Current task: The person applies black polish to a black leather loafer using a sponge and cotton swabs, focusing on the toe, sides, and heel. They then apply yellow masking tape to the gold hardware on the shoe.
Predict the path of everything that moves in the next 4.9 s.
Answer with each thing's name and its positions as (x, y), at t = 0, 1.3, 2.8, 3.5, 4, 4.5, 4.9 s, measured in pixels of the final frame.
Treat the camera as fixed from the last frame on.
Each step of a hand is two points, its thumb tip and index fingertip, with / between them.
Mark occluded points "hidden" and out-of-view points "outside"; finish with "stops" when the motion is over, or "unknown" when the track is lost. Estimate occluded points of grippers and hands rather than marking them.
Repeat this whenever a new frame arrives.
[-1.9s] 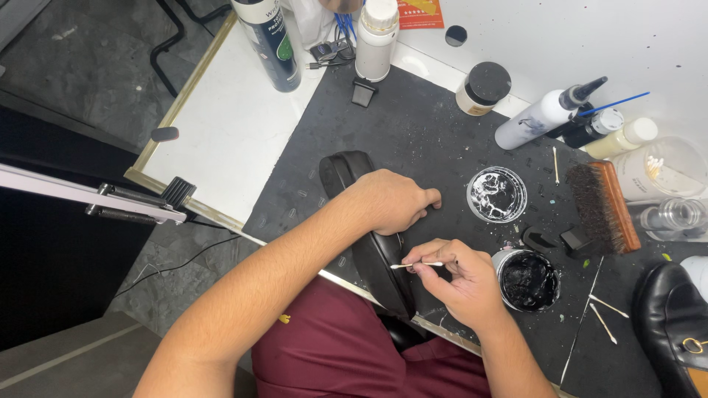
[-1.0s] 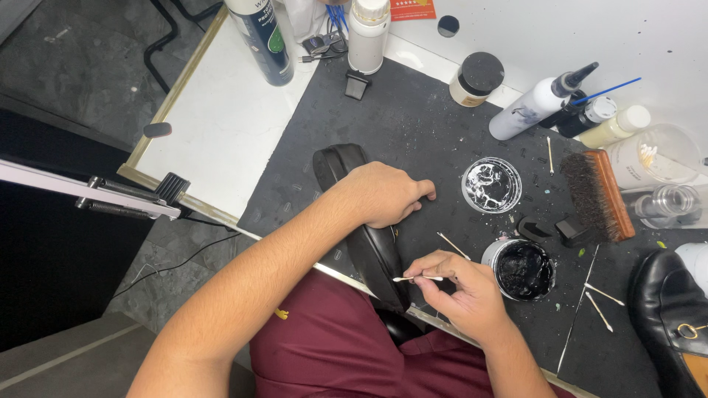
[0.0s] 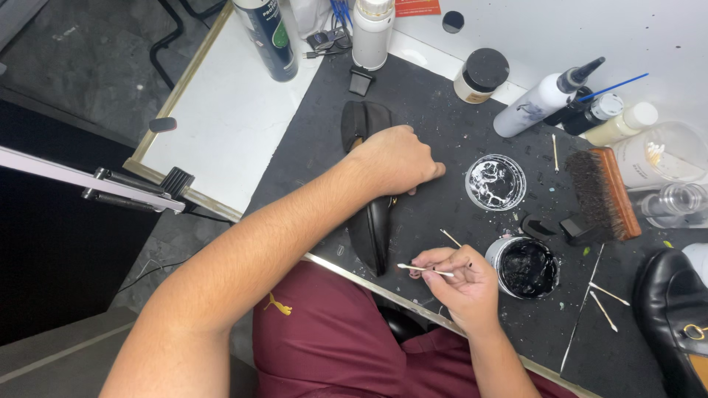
black leather loafer with gold horsebit: (368, 193) (369, 195) (405, 181) (399, 167) (421, 168) (417, 170) (420, 162)
cotton swab: (426, 270) (402, 268) (431, 225) (447, 230) (605, 217) (549, 185) (549, 185)
left hand: (415, 186)/(428, 174) (415, 198)/(429, 165) (405, 260)/(351, 208) (375, 201)/(356, 186) (396, 203)/(375, 194) (395, 208)/(370, 196) (397, 202)/(373, 195)
right hand: (428, 273)/(442, 272) (403, 269)/(418, 267) (441, 210)/(437, 211) (453, 236)/(454, 224) (601, 227)/(615, 217) (661, 148)/(661, 142) (670, 157)/(680, 150)

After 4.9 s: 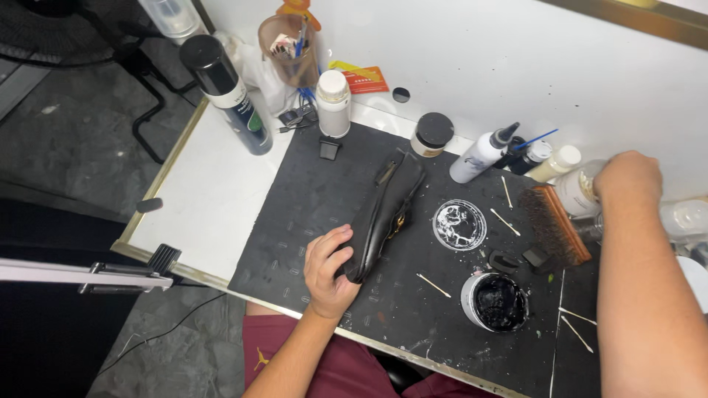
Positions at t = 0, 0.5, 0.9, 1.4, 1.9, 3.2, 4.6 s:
black leather loafer with gold horsebit: (385, 216) (381, 212) (381, 211) (382, 214) (384, 213) (387, 214) (399, 199)
cotton swab: hidden hidden (612, 180) (409, 272) (421, 272) (385, 284) (438, 256)
left hand: (370, 252)/(347, 250) (371, 252)/(346, 248) (372, 254)/(350, 247) (373, 255)/(355, 249) (373, 256)/(359, 250) (375, 259)/(360, 251) (408, 239)/(388, 215)
right hand: (604, 181)/(610, 174) (605, 184)/(619, 174) (610, 198)/(624, 193) (406, 273)/(415, 264) (411, 274)/(411, 257) (384, 291)/(384, 278) (434, 256)/(430, 245)

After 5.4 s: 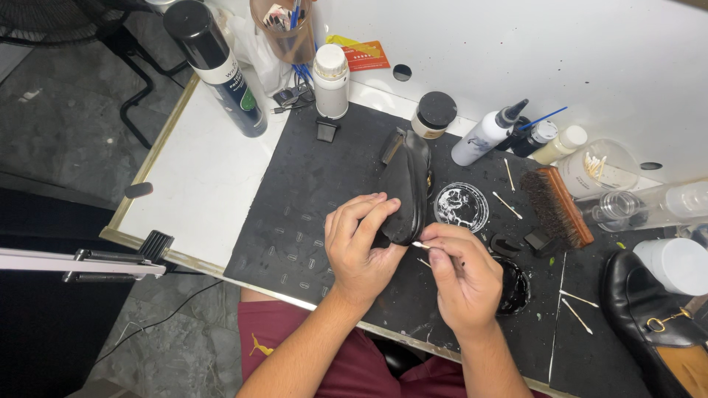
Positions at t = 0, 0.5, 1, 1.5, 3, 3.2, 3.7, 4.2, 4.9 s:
black leather loafer with gold horsebit: (406, 186) (406, 185) (408, 182) (393, 200) (389, 308) stops
cotton swab: (434, 250) (445, 243) (433, 247) (483, 247) (433, 299) (427, 308) (431, 299) (428, 302) (418, 312)
left hand: (412, 226)/(394, 201) (421, 228)/(397, 202) (413, 220)/(397, 193) (397, 231)/(388, 183) (396, 326)/(383, 286) stops
right hand: (436, 248)/(430, 244) (443, 238)/(435, 236) (434, 247)/(431, 245) (491, 253)/(475, 247) (429, 299)/(419, 295) (424, 303)/(416, 301) (427, 296)/(414, 301) (424, 299)/(412, 307) (413, 308)/(420, 315)

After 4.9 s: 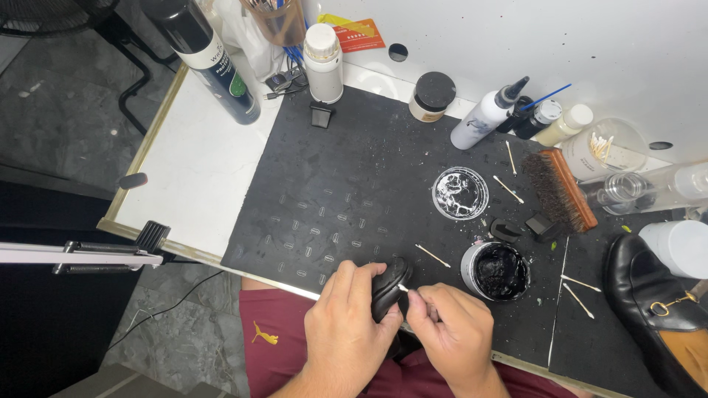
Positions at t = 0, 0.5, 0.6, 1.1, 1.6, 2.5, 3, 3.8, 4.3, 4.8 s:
black leather loafer with gold horsebit: (388, 290) (389, 288) (387, 288) (389, 282) (413, 250) (380, 260) (381, 265) stops
cotton swab: (416, 295) (414, 294) (411, 300) (434, 277) (454, 260) (484, 254) (454, 245) (423, 255) (415, 263) (404, 270)
left hand: (395, 308)/(379, 268) (396, 306)/(378, 266) (394, 302)/(375, 258) (414, 243)/(350, 164) (395, 346)/(330, 285) (370, 303)/(303, 292) (363, 307)/(314, 305) (371, 309)/(318, 300) (366, 316)/(335, 309) (366, 316)/(339, 311)
right hand: (411, 291)/(418, 298) (409, 293)/(413, 299) (414, 294)/(416, 303) (390, 307)/(413, 281) (426, 276)/(438, 236) (488, 261)/(470, 256) (445, 245)/(450, 233) (418, 254)/(421, 247) (413, 266)/(414, 254) (403, 270)/(404, 258)

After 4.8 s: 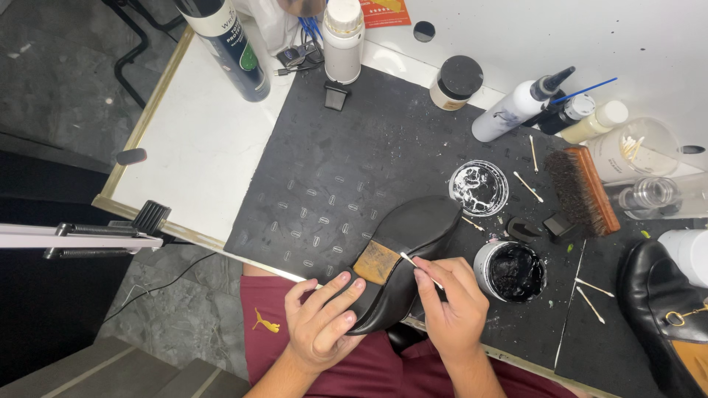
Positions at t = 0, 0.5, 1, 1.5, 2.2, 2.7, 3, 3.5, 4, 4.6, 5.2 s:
black leather loafer with gold horsebit: (398, 263) (398, 264) (398, 264) (393, 260) (381, 226) (365, 186) (369, 185) (377, 184) (361, 245) (374, 208) (384, 198)
cotton swab: (421, 271) (417, 279) (413, 280) (424, 281) (534, 302) (593, 296) (575, 275) stops
left hand: (376, 315)/(349, 311) (376, 315)/(349, 313) (377, 316)/(348, 312) (378, 308)/(329, 287) (322, 262)/(303, 241) (336, 228)/(270, 193) (317, 232)/(257, 204) (389, 204)/(384, 178) (273, 207)/(332, 213) (374, 206)/(359, 190) (371, 208)/(356, 186)
right hand: (418, 270)/(420, 257) (413, 275)/(414, 266) (408, 278)/(408, 270) (419, 280)/(416, 271) (526, 300)/(533, 292) (589, 297)/(598, 295) (594, 305)/(605, 297) (506, 325)/(534, 325) (421, 325)/(446, 276) (542, 342)/(466, 283) (488, 348)/(568, 338)

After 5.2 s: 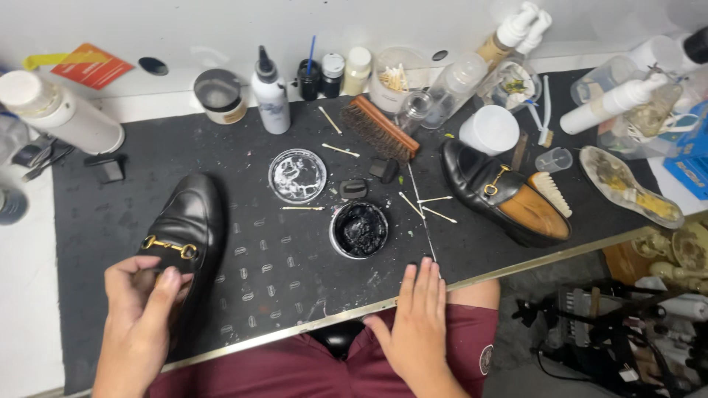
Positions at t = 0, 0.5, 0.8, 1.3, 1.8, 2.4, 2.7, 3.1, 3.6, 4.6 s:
black leather loafer with gold horsebit: (183, 254) (208, 269) (290, 303) (475, 217) (500, 197) (491, 207) stops
black leather loafer with gold horsebit: (504, 193) (504, 193) (481, 189) (641, 209) (620, 253) (272, 284) (241, 255) (210, 255) stops
left hand: (164, 274)/(151, 258) (90, 306)/(131, 234) (239, 318)/(272, 233) (550, 250)/(517, 160) (559, 239)/(544, 171) (185, 353)/(170, 294) (208, 318)/(169, 295) (201, 301)/(181, 287) (216, 281)/(181, 265) (222, 280)/(193, 273)
right hand: (369, 315)/(417, 266) (465, 278)/(473, 267) (551, 173)/(529, 176) outside outside (258, 238)/(236, 238) (180, 276)/(174, 253) (339, 335)/(328, 296) (436, 296)/(451, 262) (416, 304)/(426, 280)

